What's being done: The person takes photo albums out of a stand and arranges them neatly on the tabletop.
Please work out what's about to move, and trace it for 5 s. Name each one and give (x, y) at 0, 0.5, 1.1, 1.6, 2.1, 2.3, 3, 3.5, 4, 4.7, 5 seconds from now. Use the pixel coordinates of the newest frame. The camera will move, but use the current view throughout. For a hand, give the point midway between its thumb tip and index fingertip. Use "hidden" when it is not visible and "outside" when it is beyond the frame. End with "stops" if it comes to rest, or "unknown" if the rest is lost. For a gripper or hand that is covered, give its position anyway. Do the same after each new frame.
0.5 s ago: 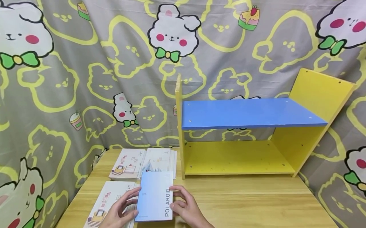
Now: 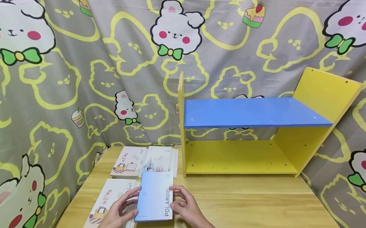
left hand: (140, 198) (140, 200) (140, 201) (141, 202) (141, 203) (141, 204) (142, 204) stops
right hand: (169, 197) (169, 199) (169, 200) (169, 201) (169, 202) (169, 202) stops

